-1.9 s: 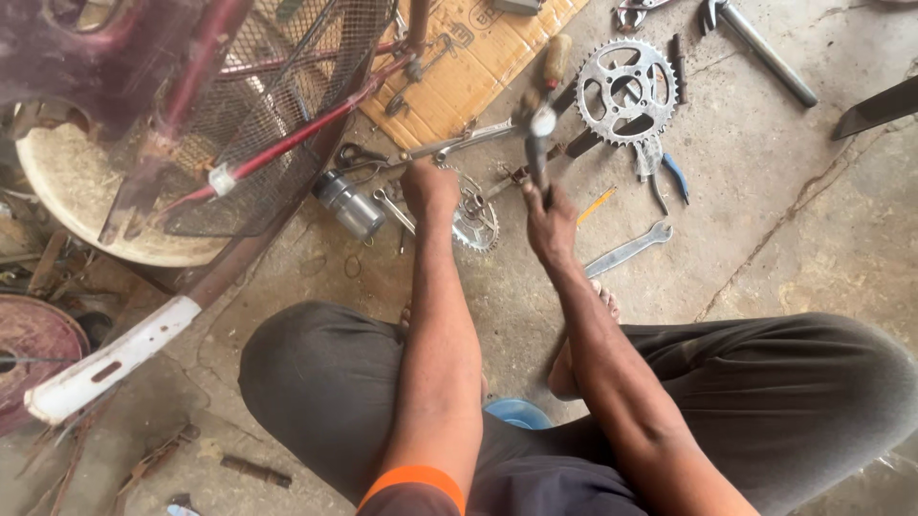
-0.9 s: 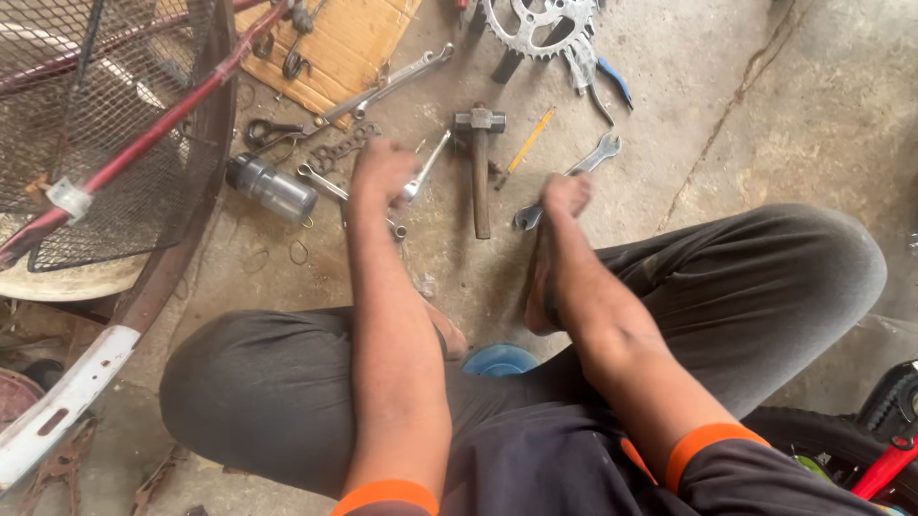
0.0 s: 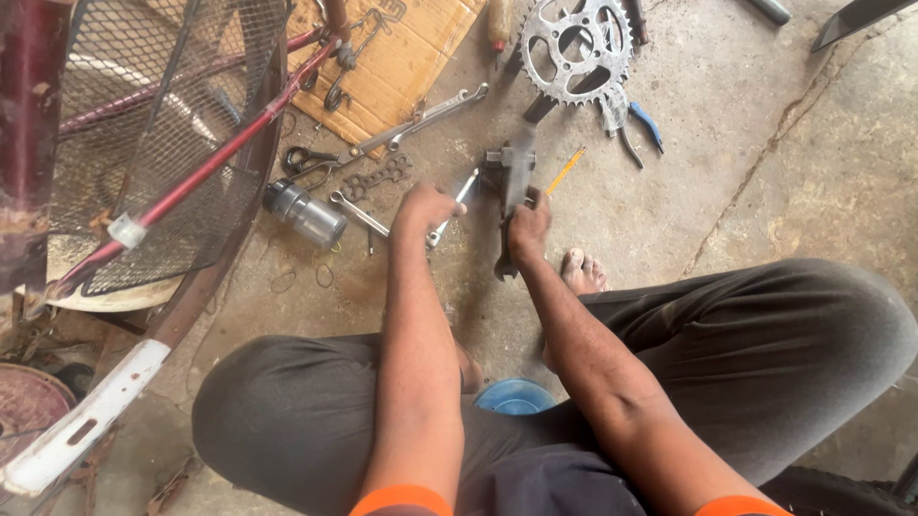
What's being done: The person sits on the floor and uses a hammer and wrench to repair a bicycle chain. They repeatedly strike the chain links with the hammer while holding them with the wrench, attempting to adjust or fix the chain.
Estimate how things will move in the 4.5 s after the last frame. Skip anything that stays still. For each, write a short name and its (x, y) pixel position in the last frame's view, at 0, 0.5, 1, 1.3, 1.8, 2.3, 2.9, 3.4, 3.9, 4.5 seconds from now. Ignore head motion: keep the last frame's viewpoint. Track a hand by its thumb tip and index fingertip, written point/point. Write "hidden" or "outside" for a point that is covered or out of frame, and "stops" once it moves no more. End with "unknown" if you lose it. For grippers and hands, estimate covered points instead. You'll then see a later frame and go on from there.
large flat open-ended wrench: (515, 204) (518, 187) (517, 172) (480, 161) (484, 209) (499, 211) (477, 213) (493, 198) (494, 205) (500, 190)
chainring with crank arm and rusty pedal spindle: (445, 218) (397, 185) (469, 165) (463, 197) (432, 210) (442, 212) (423, 201) (427, 201) (418, 197) (428, 194)
left hand: (462, 211)/(446, 205) (422, 186)/(406, 170) (483, 191)/(447, 136) (426, 116)/(431, 132) (386, 140)/(410, 147) (397, 138)/(419, 148) (364, 136)/(398, 143) (366, 132)/(402, 146) (346, 143)/(398, 146) (365, 119)/(411, 138)
right hand: (518, 203)/(521, 182) (495, 165)/(507, 160) (483, 128)/(486, 103) (457, 170)/(458, 152) (462, 201)/(467, 200) (489, 200)/(498, 202) (484, 213)/(472, 200) (490, 200)/(493, 188) (500, 192)/(489, 189) (506, 180)/(495, 176)

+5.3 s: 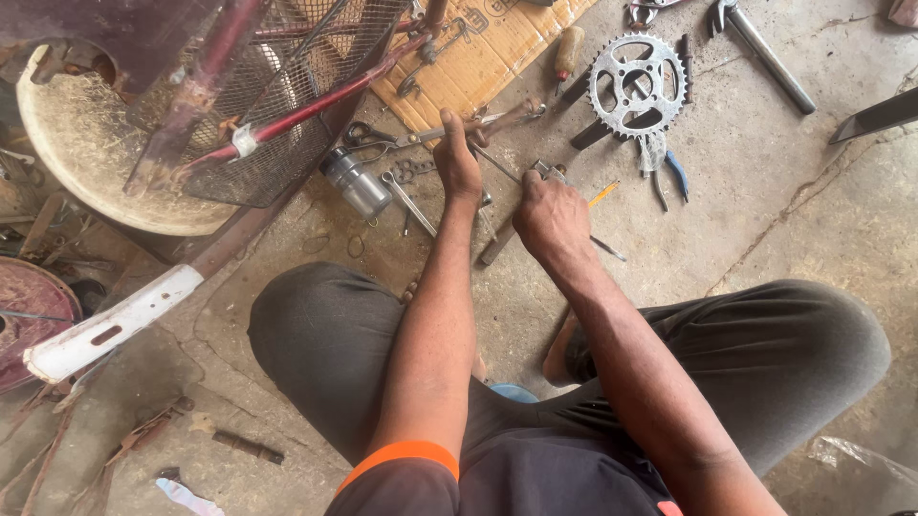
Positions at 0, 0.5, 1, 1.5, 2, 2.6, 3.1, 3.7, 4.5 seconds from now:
large flat open-ended wrench: (545, 201) (533, 197) (530, 204) (527, 198) (538, 213) (491, 213) (479, 214) (477, 226) (469, 203)
chainring with crank arm and rusty pedal spindle: (478, 195) (482, 193) (482, 195) (473, 197) (473, 217) (468, 218) (458, 226) (448, 222) (442, 205)
left hand: (442, 116)/(478, 137) (435, 113)/(474, 137) (435, 111)/(475, 130) (413, 123)/(457, 137) (422, 119)/(462, 140) (420, 122)/(454, 143) (429, 127)/(458, 150) (418, 129)/(441, 146) (421, 138)/(422, 157)
right hand: (531, 203)/(532, 200) (516, 193)/(523, 191) (523, 204)/(521, 194) (513, 193)/(517, 198) (522, 219)/(529, 211) (493, 214)/(487, 194) (472, 218)/(476, 197) (465, 221)/(468, 214) (455, 188)/(463, 210)

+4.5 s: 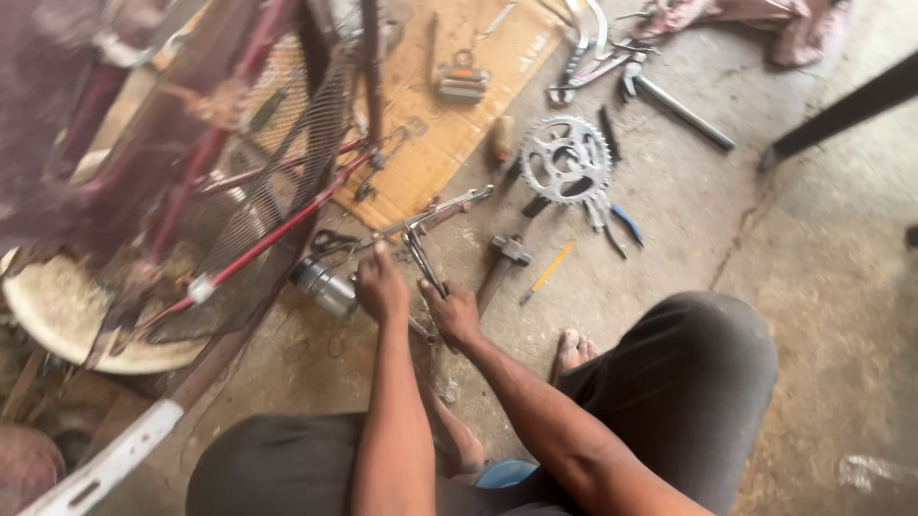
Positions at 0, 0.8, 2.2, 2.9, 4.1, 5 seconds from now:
large flat open-ended wrench: (439, 291) (436, 276) (457, 278) (508, 302) (522, 274) (517, 271)
chainring with crank arm and rusty pedal spindle: (413, 298) (421, 283) (445, 280) (459, 280) (467, 284) (468, 288)
left hand: (383, 242)/(388, 256) (418, 269)/(415, 278) (448, 272)/(439, 284) (461, 282)/(452, 275) (473, 280)/(470, 279) (482, 269)/(479, 275)
right hand: (422, 280)/(435, 298) (422, 259)/(434, 269) (435, 261)/(441, 269) (504, 307)/(503, 299) (530, 291)/(523, 289) (517, 280)/(517, 270)

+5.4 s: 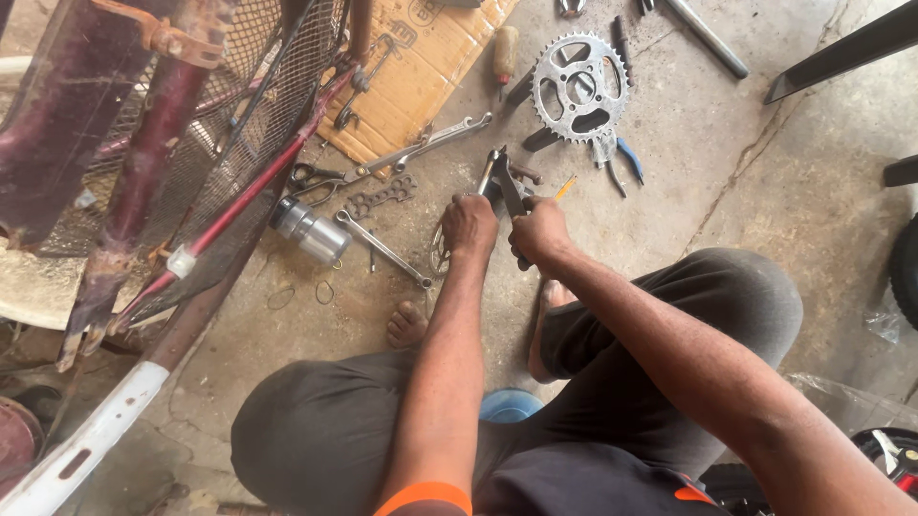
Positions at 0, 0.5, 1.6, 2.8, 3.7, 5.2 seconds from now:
large flat open-ended wrench: (516, 209) (505, 210) (490, 197) (524, 211) (500, 169) (499, 149)
chainring with crank arm and rusty pedal spindle: (459, 224) (459, 219) (460, 211) (442, 183) (451, 154) (470, 122)
left hand: (478, 202)/(473, 210) (478, 195)/(471, 203) (458, 224)/(444, 215) (437, 152)/(431, 155) (451, 129)/(433, 136) (453, 81)/(438, 73)
right hand: (519, 221)/(511, 211) (504, 225)/(501, 208) (481, 209)/(480, 206) (534, 209)/(533, 213) (489, 154)/(497, 151) (484, 96)/(476, 103)

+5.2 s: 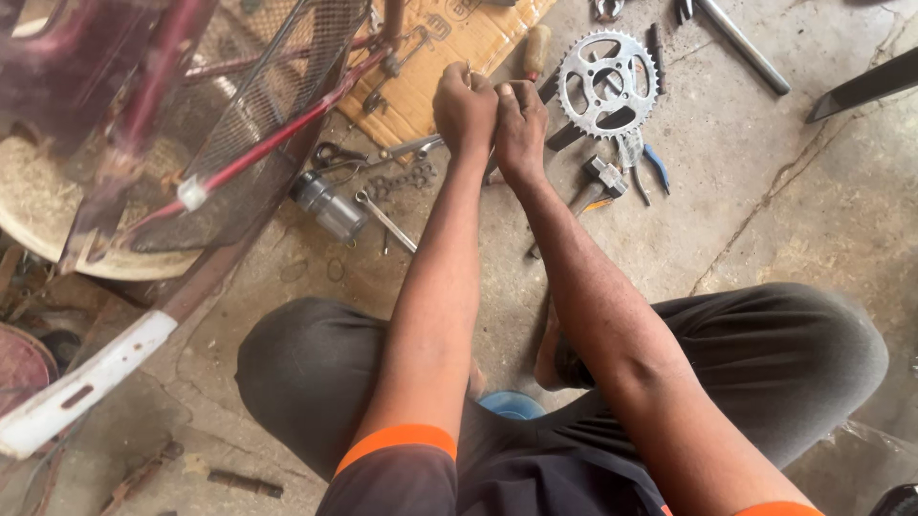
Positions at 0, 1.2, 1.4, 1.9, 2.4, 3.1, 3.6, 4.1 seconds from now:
large flat open-ended wrench: (516, 136) (533, 155) (556, 163) (678, 112) (659, 158) (573, 124) (513, 198) (554, 162)
chainring with crank arm and rusty pedal spindle: (491, 109) (509, 134) (510, 146) (510, 146) (487, 117) (511, 167) (490, 184) (499, 174)
left hand: (477, 67)/(464, 60) (499, 115)/(485, 92) (513, 134)/(497, 107) (511, 134)/(510, 110) (412, 106)/(425, 99) (500, 112)/(500, 124) (493, 175)/(493, 173) (469, 147)/(471, 147)
right hand: (505, 80)/(497, 89) (525, 115)/(527, 105) (561, 139)/(562, 132) (650, 171)/(683, 125) (636, 145)/(619, 131) (532, 136)/(519, 144) (498, 193)/(491, 179) (530, 161)/(542, 162)

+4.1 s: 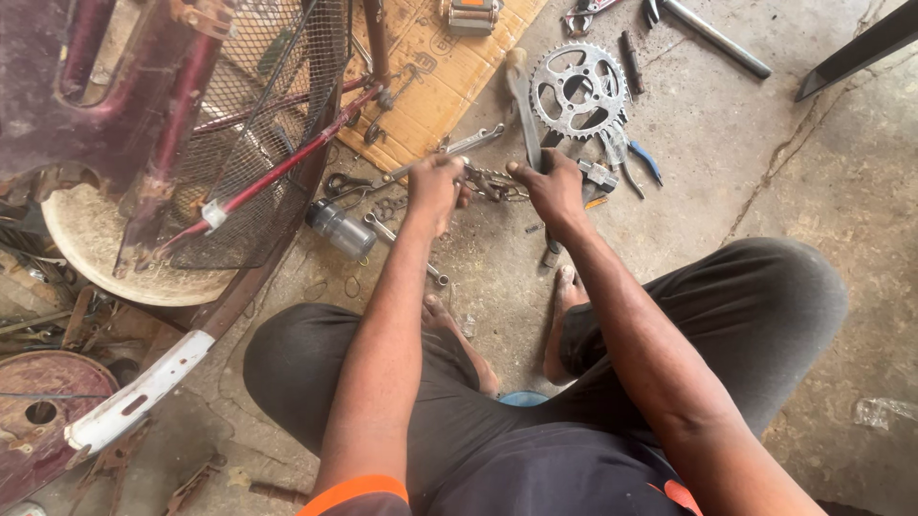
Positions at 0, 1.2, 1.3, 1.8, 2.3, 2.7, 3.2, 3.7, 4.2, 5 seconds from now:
large flat open-ended wrench: (536, 165) (557, 180) (551, 192) (533, 167) (557, 142) (554, 162) (554, 162) (521, 255) (485, 236) (478, 233)
chainring with crank arm and rusty pedal spindle: (488, 182) (488, 177) (476, 174) (475, 170) (486, 205) (471, 225) (465, 228) (451, 229) stops
left hand: (457, 160)/(461, 161) (455, 157)/(454, 143) (445, 155)/(439, 141) (467, 155)/(462, 153) (467, 157)/(473, 158) (479, 159)/(482, 176) (476, 188)/(476, 175) (437, 151)/(449, 160) (441, 148)/(452, 146) (444, 150)/(455, 144)
right hand: (513, 166)/(526, 167) (555, 184)/(542, 177) (538, 201)/(543, 187) (516, 156)/(517, 167) (533, 155)/(532, 162) (538, 153)/(537, 163) (535, 155)/(532, 166) (507, 255)/(511, 262) (472, 233)/(486, 241) (467, 227)/(468, 216)

